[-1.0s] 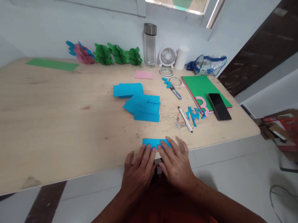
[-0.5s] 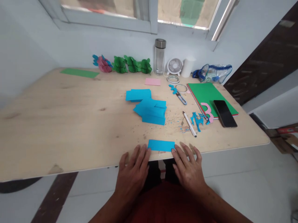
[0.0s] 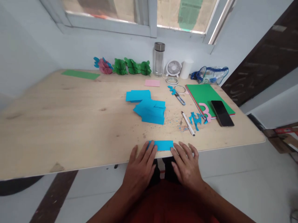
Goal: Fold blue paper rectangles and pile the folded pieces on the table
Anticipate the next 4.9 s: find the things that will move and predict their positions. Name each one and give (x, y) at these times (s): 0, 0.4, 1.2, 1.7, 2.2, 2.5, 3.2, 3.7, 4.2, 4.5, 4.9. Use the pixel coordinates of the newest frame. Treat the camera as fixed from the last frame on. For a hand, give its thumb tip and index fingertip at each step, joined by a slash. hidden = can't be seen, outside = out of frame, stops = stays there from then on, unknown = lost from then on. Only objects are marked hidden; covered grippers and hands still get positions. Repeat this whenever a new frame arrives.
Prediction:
blue paper rectangle: (161, 146) (163, 152) (160, 149) (161, 150) (161, 147) (157, 144) (151, 113) stops
blue paper rectangle: hidden hidden hidden hidden hidden hidden hidden (139, 94) (126, 96) (123, 105) (155, 145)
left hand: (156, 162)/(158, 148) (155, 157)/(159, 154) (158, 149)/(159, 153) (160, 148)/(160, 155) (157, 146)/(159, 150) (145, 141)/(146, 147) (134, 114)/(141, 111) (137, 102)/(137, 98) (123, 98)/(122, 99) (114, 108)/(115, 112) (152, 152)/(155, 156)
right hand: (174, 162)/(170, 150) (174, 151)/(171, 141) (166, 140)/(169, 149) (167, 140)/(170, 148) (162, 145)/(163, 148) (163, 141)/(164, 146) (162, 121)/(159, 115) (165, 127)/(158, 120) (167, 135)/(161, 129) (167, 138)/(160, 133) (162, 151)/(159, 150)

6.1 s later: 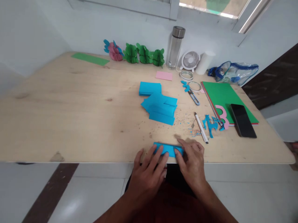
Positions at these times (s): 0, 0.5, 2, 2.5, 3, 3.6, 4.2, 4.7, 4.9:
right hand: (178, 150)/(177, 139) (179, 151)/(174, 143) (178, 149)/(174, 146) (178, 149)/(173, 146) (178, 149)/(174, 146) (169, 163)/(166, 153) (185, 167)/(180, 157) (175, 166)/(169, 156) (175, 166)/(169, 156)

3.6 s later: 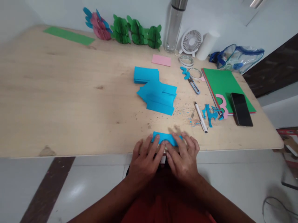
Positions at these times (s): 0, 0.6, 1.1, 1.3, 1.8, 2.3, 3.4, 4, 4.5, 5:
blue paper rectangle: (167, 139) (167, 138) (167, 137) (166, 137) (166, 138) (165, 136) (163, 139) (158, 110) (158, 111) (159, 113)
left hand: (160, 155)/(165, 144) (160, 155)/(165, 144) (151, 155)/(158, 143) (144, 156)/(152, 143) (156, 157)/(163, 143) (162, 158)/(164, 140) (154, 152)/(165, 138) (144, 83)/(143, 77) (146, 86)/(145, 80) (142, 81)/(141, 74)
right hand: (169, 152)/(165, 144) (185, 156)/(180, 147) (175, 155)/(168, 146) (174, 154)/(168, 146) (181, 155)/(174, 147) (165, 159)/(164, 140) (170, 144)/(168, 137) (166, 114)/(164, 107) (164, 123)/(160, 117) (169, 128)/(163, 123)

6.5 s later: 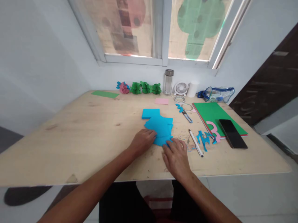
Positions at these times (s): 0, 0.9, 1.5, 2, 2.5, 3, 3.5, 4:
blue paper rectangle: (158, 128) (160, 128) (160, 129) (164, 143) (162, 159) (159, 157) stops
left hand: (155, 137)/(155, 137) (155, 137)/(158, 130) (154, 134)/(156, 132) (155, 147)/(158, 149) (155, 162)/(158, 165) (151, 170)/(157, 161) (163, 179)/(162, 162) (162, 178)/(162, 161)
right hand: (164, 153)/(162, 148) (165, 139)/(165, 140) (168, 139)/(166, 136) (167, 151)/(165, 147) (171, 165)/(169, 167) (169, 157)/(171, 163) (170, 158)/(169, 160) (169, 157)/(168, 158)

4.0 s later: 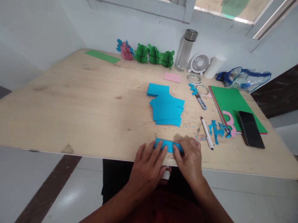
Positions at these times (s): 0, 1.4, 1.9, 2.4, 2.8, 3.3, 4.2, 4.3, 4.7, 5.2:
left hand: (166, 165)/(167, 148) (166, 164)/(167, 147) (165, 164)/(166, 147) (165, 164)/(166, 148) (163, 163)/(166, 148) (162, 162)/(166, 149) (163, 164)/(168, 149) (159, 163)/(165, 148) (151, 165)/(155, 148) (159, 168)/(164, 151)
right hand: (176, 146)/(175, 146) (175, 143)/(173, 146) (175, 143)/(173, 145) (175, 143)/(173, 146) (175, 143)/(174, 145) (171, 157)/(168, 148) (170, 167)/(168, 153) (172, 167)/(170, 153) (172, 168)/(169, 154) (169, 166)/(168, 153)

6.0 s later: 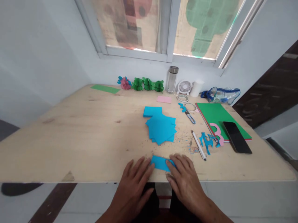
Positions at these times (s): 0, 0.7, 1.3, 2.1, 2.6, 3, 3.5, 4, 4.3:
blue paper rectangle: (162, 163) (160, 127) (162, 129) stops
blue paper rectangle: (153, 111) (153, 111) (152, 111) (135, 116) (167, 169) (165, 162) (164, 157) stops
left hand: (149, 185)/(155, 167) (144, 116)/(146, 112) (149, 119)/(149, 114) (129, 117)/(129, 122) (159, 175)/(161, 180) (156, 169)/(159, 173) (154, 161)/(155, 154) (162, 175)/(167, 166) (166, 182)/(167, 166)
right hand: (170, 174)/(166, 163) (167, 136)/(162, 127) (169, 148)/(163, 140) (175, 162)/(169, 153) (176, 180)/(172, 174) (174, 170)/(169, 166) (175, 160)/(173, 160) (173, 159)/(170, 156) (174, 161)/(171, 156)

